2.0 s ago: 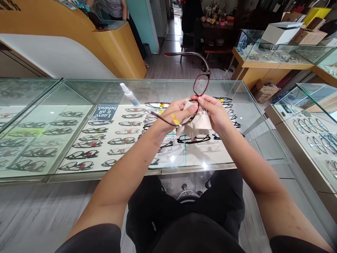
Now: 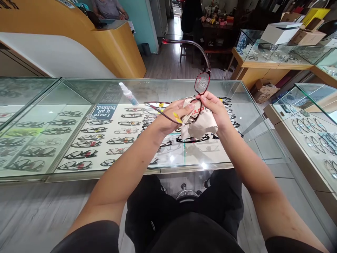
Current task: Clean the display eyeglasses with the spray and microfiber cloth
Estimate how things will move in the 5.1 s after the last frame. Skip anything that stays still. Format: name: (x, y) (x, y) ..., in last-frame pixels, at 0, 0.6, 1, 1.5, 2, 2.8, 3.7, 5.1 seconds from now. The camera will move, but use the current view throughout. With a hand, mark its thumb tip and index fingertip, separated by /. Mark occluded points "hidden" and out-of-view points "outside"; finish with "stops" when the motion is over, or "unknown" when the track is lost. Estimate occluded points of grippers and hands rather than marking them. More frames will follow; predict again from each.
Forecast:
dark red eyeglasses: (197, 97) (195, 98) (218, 88) (199, 115) (197, 102) (197, 96) (199, 95) (195, 97)
white microfiber cloth: (199, 122) (194, 123) (182, 120) (181, 134) (189, 125) (193, 117) (198, 114) (189, 117)
left hand: (201, 105)/(199, 107) (197, 101)/(194, 111) (187, 100)/(190, 108) (184, 112)/(183, 126) (189, 110)/(191, 118) (202, 106)/(199, 106) (203, 110)/(199, 109) (194, 101)/(194, 106)
right hand: (200, 95)/(201, 102) (198, 96)/(195, 98) (225, 92)/(221, 89) (205, 118)/(205, 123) (201, 103)/(195, 103) (199, 94)/(192, 99) (201, 94)/(199, 98) (195, 99)/(190, 102)

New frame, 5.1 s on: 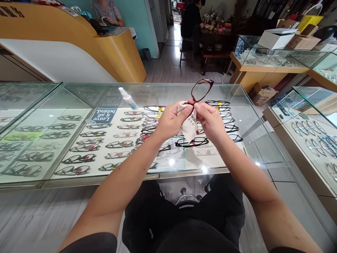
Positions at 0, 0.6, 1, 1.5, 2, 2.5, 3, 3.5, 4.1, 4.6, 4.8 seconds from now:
dark red eyeglasses: (194, 102) (196, 101) (195, 103) (197, 101) (197, 101) (197, 102) (190, 99) (204, 103) (195, 111) (190, 113) (190, 111)
white microfiber cloth: (189, 122) (194, 123) (193, 123) (198, 124) (198, 123) (197, 123) (186, 122) (190, 123) (185, 108) (178, 110) (178, 111)
left hand: (193, 106)/(193, 110) (199, 117)/(198, 112) (195, 105)/(191, 116) (202, 119)/(198, 115) (198, 115)/(195, 120) (195, 106)/(194, 118) (186, 98)/(183, 117) (187, 100)/(191, 111) (181, 97)/(192, 105) (187, 108)/(187, 109) (187, 108)/(188, 107)
right hand: (194, 104)/(189, 107) (197, 101)/(190, 102) (196, 103)/(191, 104) (200, 100)/(194, 103) (200, 101)/(195, 104) (199, 101)/(195, 104) (200, 102)/(191, 101) (209, 102)/(205, 105) (191, 111)/(193, 114) (188, 114)/(190, 117) (188, 110)/(191, 116)

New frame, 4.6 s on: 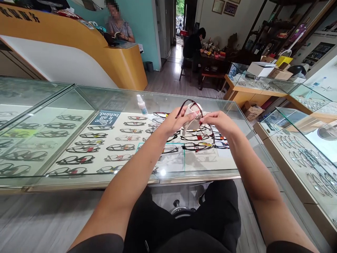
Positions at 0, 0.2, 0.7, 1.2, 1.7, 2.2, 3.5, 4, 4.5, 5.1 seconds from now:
dark red eyeglasses: (200, 119) (201, 118) (201, 122) (202, 121) (201, 122) (203, 121) (204, 118) (212, 113) (213, 110) (217, 110)
white microfiber cloth: (191, 117) (191, 117) (193, 121) (191, 121) (191, 123) (192, 122) (192, 121) (123, 125) (106, 143) (106, 143)
left hand: (199, 115)/(197, 116) (200, 115)/(198, 115) (202, 115)/(198, 118) (203, 121)/(198, 118) (201, 122)/(198, 117) (198, 115)/(197, 118) (196, 103)/(190, 110) (132, 107)/(123, 114) (122, 111)/(100, 114) (213, 126)/(215, 126)
right hand: (199, 120)/(200, 123) (200, 117)/(200, 122) (201, 121)/(200, 128) (202, 119)/(201, 126) (201, 120)/(200, 127) (203, 118)/(201, 124) (206, 114)/(202, 122) (215, 108)/(210, 115) (214, 107)/(213, 110) (217, 106)/(212, 108)

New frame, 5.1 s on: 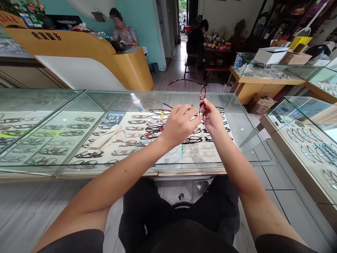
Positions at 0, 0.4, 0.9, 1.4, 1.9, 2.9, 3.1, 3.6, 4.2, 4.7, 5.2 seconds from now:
dark red eyeglasses: (202, 103) (208, 100) (189, 67) (159, 23) (173, 34) (173, 33) (172, 34) (174, 38) (175, 36) stops
left hand: (197, 119)/(200, 119) (201, 102)/(204, 106) (168, 53)/(170, 56) (107, 15)/(106, 13) (144, 47)/(140, 29) (160, 52)/(134, 23) (159, 51)/(135, 24) (163, 53)/(139, 27) (162, 52)/(143, 29) (160, 51)/(140, 28) (160, 51)/(141, 27)
right hand: (204, 98)/(201, 101) (210, 96)/(206, 100) (208, 92)/(208, 81) (199, 37)/(197, 30) (212, 42)/(209, 24) (187, 53)/(200, 33) (188, 54)/(199, 35) (188, 57)/(197, 42) (189, 54)/(205, 36) stops

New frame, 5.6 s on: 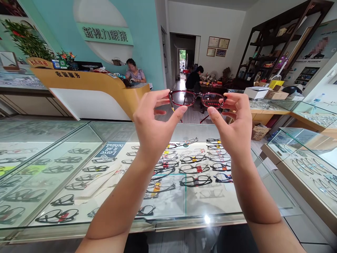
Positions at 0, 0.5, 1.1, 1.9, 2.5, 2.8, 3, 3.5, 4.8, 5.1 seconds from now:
left hand: (186, 108)/(173, 93) (188, 110)/(170, 92) (187, 110)/(169, 91) (188, 109)/(173, 96) (190, 109)/(174, 98) (190, 110)/(169, 95) (191, 111)/(167, 93) (188, 107)/(171, 94) (194, 112)/(172, 99) (192, 111)/(169, 95)
right hand: (210, 110)/(221, 96) (208, 110)/(216, 94) (205, 109)/(210, 99) (211, 109)/(225, 90) (211, 110)/(228, 88) (210, 108)/(219, 89) (207, 108)/(213, 93) (212, 109)/(224, 90) (218, 110)/(230, 88) (213, 110)/(223, 88)

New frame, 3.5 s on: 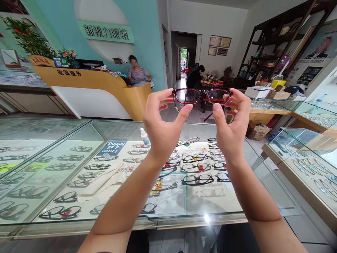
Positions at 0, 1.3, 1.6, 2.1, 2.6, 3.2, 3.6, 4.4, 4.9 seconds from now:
dark red eyeglasses: (203, 95) (207, 97) (205, 96) (199, 92) (191, 95) (187, 95) (191, 99) (191, 99) (196, 105)
left hand: (192, 106)/(175, 93) (198, 110)/(177, 98) (197, 110)/(173, 93) (189, 108)/(170, 87) (186, 110)/(161, 89) (185, 106)/(159, 88) (188, 109)/(159, 88) (188, 111)/(164, 86) (192, 112)/(173, 89)
right hand: (216, 108)/(228, 89) (222, 109)/(234, 87) (217, 109)/(227, 88) (217, 111)/(230, 82) (211, 111)/(223, 84) (211, 115)/(219, 86) (222, 104)/(218, 84) (223, 103)/(209, 92) (218, 107)/(207, 102)

